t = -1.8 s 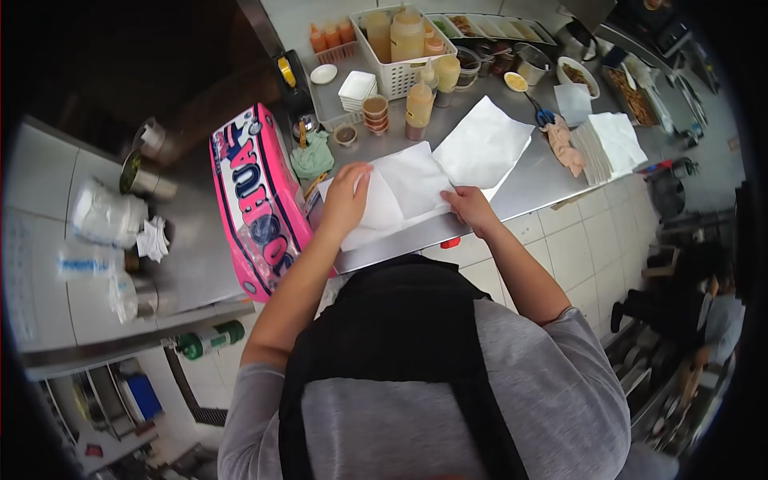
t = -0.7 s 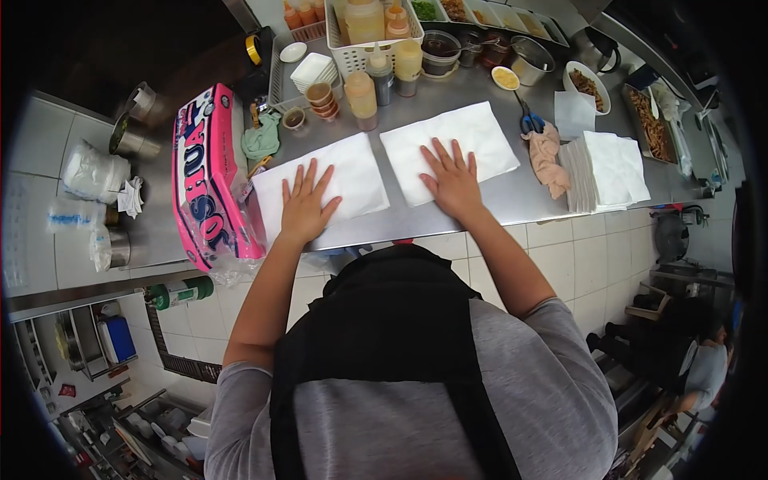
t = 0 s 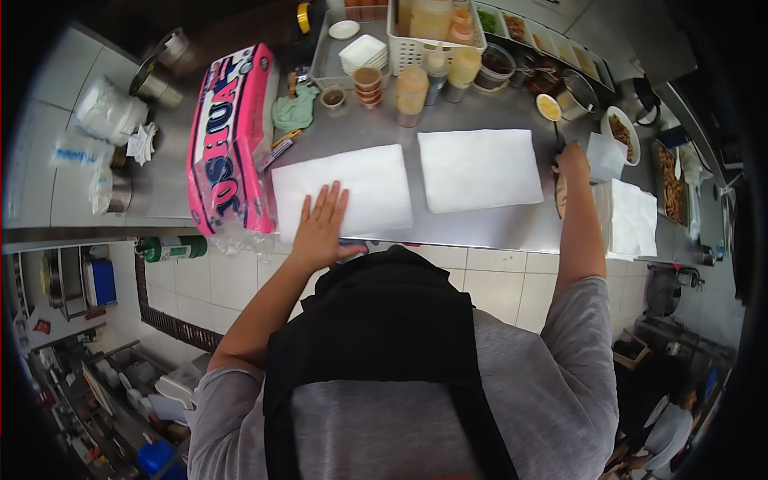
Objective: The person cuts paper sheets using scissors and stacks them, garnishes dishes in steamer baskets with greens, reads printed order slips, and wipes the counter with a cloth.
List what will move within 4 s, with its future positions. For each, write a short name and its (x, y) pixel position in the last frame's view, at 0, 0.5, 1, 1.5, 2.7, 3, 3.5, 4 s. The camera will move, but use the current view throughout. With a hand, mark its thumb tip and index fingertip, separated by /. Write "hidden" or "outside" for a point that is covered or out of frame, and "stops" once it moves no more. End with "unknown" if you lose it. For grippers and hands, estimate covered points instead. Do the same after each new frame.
white paper sheet stack: (344, 192) (349, 172) (343, 171) (343, 172) (334, 175) (334, 175) (336, 180) (333, 184)
blue-handled scissors: (559, 143) (521, 230) (358, 266) (339, 247) (336, 232) stops
left hand: (362, 245)/(345, 191) (343, 210)/(356, 172) (336, 209)/(341, 199) (337, 209)/(339, 202) (332, 212)/(336, 204) (331, 212)/(335, 204) (326, 218)/(333, 210) (326, 221)/(331, 212)
right hand: (561, 153)/(570, 153) (525, 232)/(520, 219) (350, 277)/(358, 271) (334, 250)/(340, 260) (329, 233)/(340, 244) (333, 236)/(341, 245) (331, 226)/(341, 237) (328, 232)/(337, 241)

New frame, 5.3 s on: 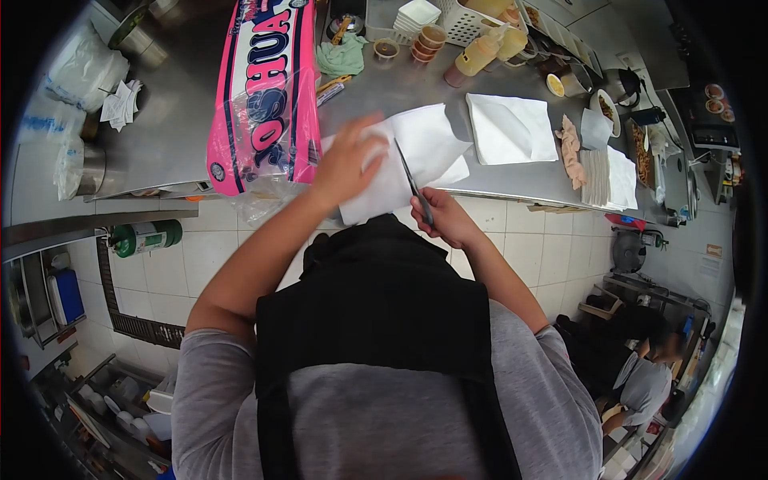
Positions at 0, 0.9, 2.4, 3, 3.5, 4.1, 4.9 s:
white paper sheet stack: (398, 158) (404, 167) (351, 138) (392, 68) (420, 116) (421, 125) (412, 126)
blue-handled scissors: (416, 192) (438, 205) (502, 227) (522, 207) (520, 196) (518, 225) (558, 209)
left hand: (381, 154)/(385, 141) (412, 157)/(432, 141) (371, 98)/(396, 81) (401, 110)/(398, 93) (408, 140)/(414, 123) (400, 147)/(411, 133) (522, 175)/(531, 151)
right hand: (410, 198)/(414, 209) (435, 222)/(425, 215) (499, 243)/(492, 237) (522, 222)/(515, 217) (520, 210)/(513, 206) (516, 240)/(511, 233) (561, 216)/(550, 215)

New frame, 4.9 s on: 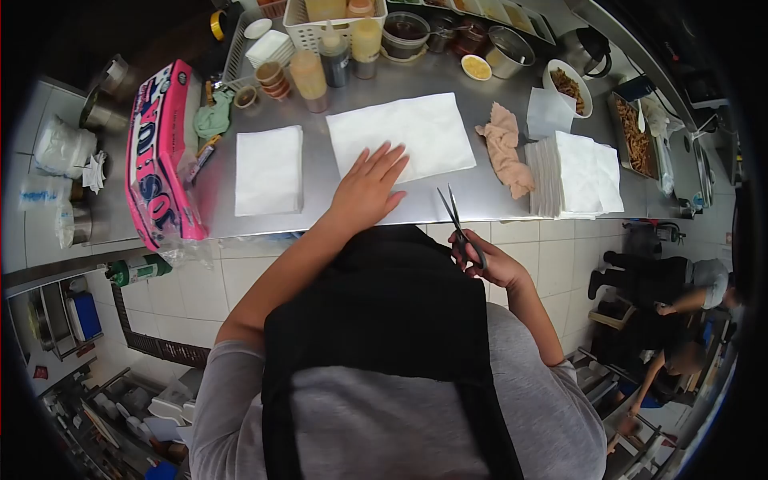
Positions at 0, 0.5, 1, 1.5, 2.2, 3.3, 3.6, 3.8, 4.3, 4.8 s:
white paper sheet stack: (402, 139) (414, 175) (405, 165) (407, 150) (405, 152) (400, 165) (395, 176) (390, 201) (372, 198) (363, 198)
blue-handled scissors: (461, 235) (470, 258) (446, 265) (420, 216) (412, 206) (407, 211) (409, 221) (406, 243) (409, 253) (396, 258)
left hand: (398, 199)/(404, 166) (412, 215)/(422, 183) (392, 195)/(414, 175) (389, 186)/(403, 174) (388, 186)/(401, 177) (384, 198)/(399, 187) (379, 216)/(390, 202) (373, 170)/(378, 145) (364, 178)/(385, 163) (346, 185)/(377, 162)
right hand: (461, 246)/(452, 244) (474, 273)/(463, 273) (450, 275)/(439, 280) (415, 221)/(408, 230) (407, 207)/(402, 223) (394, 212)/(398, 228) (398, 229)/(401, 237) (399, 258)/(402, 261) (403, 277)/(399, 271) (389, 287)/(386, 272)

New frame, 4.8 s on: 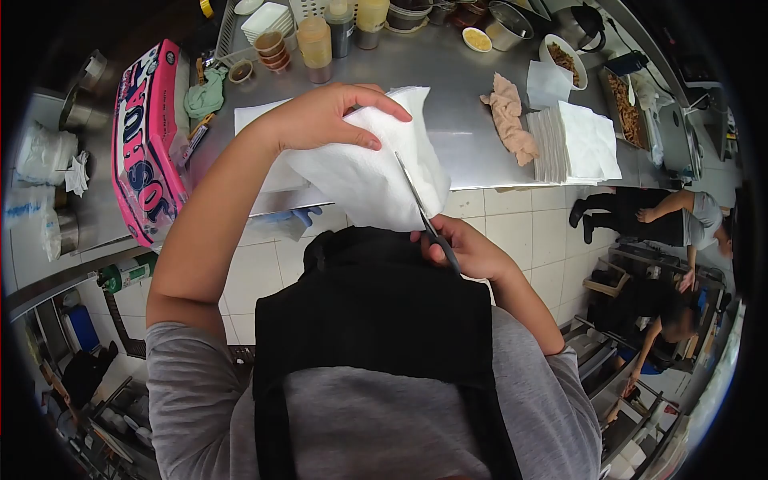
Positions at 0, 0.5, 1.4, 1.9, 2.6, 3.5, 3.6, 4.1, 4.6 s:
white paper sheet stack: (382, 166) (386, 172) (377, 203) (375, 206) (382, 187) (454, 153) (451, 146) (417, 170) (404, 166)
blue-handled scissors: (428, 223) (429, 231) (425, 228) (424, 225) (422, 213) (493, 140) stops
left hand: (373, 148)/(404, 124) (373, 155)/(407, 129) (383, 181)/(424, 152) (386, 190)/(432, 156) (386, 176)/(430, 134) (441, 128)/(474, 92) (418, 122)/(427, 90) (374, 169)/(367, 135) (358, 165)/(370, 144)
right hand: (426, 253)/(413, 240) (419, 262)/(414, 251) (411, 263)/(399, 231) (408, 258)/(397, 228) (412, 247)/(414, 236) (524, 146)/(524, 130) (563, 140)/(565, 126) (443, 135)/(435, 128) (427, 142)/(435, 140)

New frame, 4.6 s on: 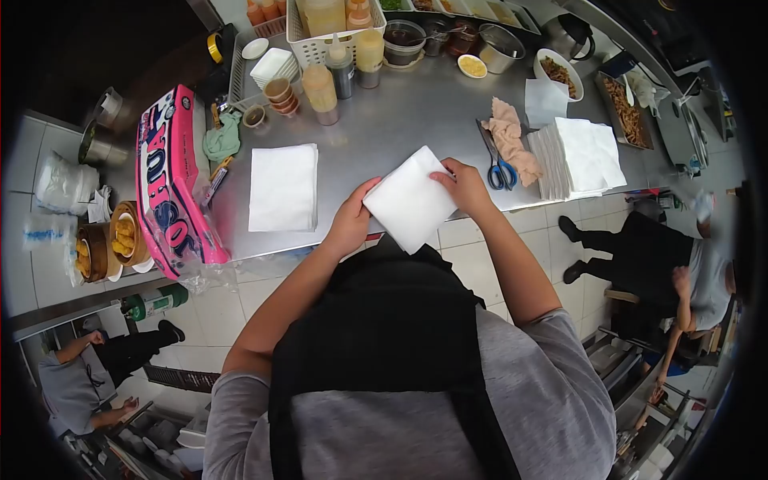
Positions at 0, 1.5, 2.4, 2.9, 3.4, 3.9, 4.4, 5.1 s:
white paper sheet stack: (283, 188) (283, 188) (283, 188) (269, 198) (285, 243) (284, 239) hidden hidden
white paper sheet stack: (412, 199) (427, 181) (419, 146) (300, 180) (295, 183) (296, 183) (304, 198) (324, 204)
left hand: (369, 201)/(379, 181) (402, 184)/(404, 162) (331, 153)/(394, 142) (265, 206)/(257, 189) (261, 217)/(258, 198) (256, 197)/(260, 191) (284, 204)/(278, 179) (298, 199)/(292, 178)
right hand: (431, 175)/(440, 172) (429, 198)/(432, 170) (445, 145)/(443, 121) (303, 157)/(310, 146) (298, 171)/(316, 162) (299, 175)/(322, 163) (316, 195)/(334, 178) (340, 206)/(342, 176)

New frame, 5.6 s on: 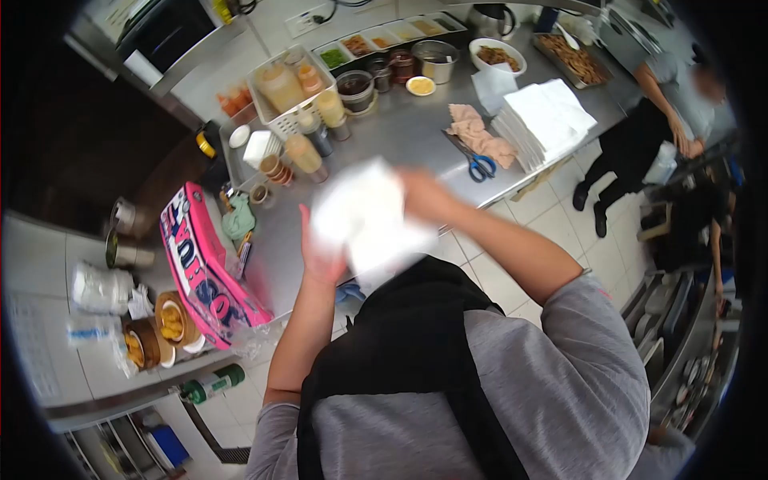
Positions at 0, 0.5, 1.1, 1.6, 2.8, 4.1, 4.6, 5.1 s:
white paper sheet stack: (372, 222) (414, 234) (610, 99) (579, 86) (564, 104) stops
left hand: (301, 203)/(342, 186) (380, 167)/(414, 161) (501, 108)/(510, 106) (568, 57)/(580, 73) (498, 92)/(489, 87) (554, 75)/(535, 74) (519, 61)/(502, 56) (483, 97)/(470, 99)
right hand: (387, 194)/(385, 177) (450, 218)/(439, 193) (619, 83)/(607, 68) (594, 72)/(579, 75) (574, 86)/(565, 86) (572, 74)/(557, 69) (591, 76)/(584, 56) (575, 111)/(565, 89)

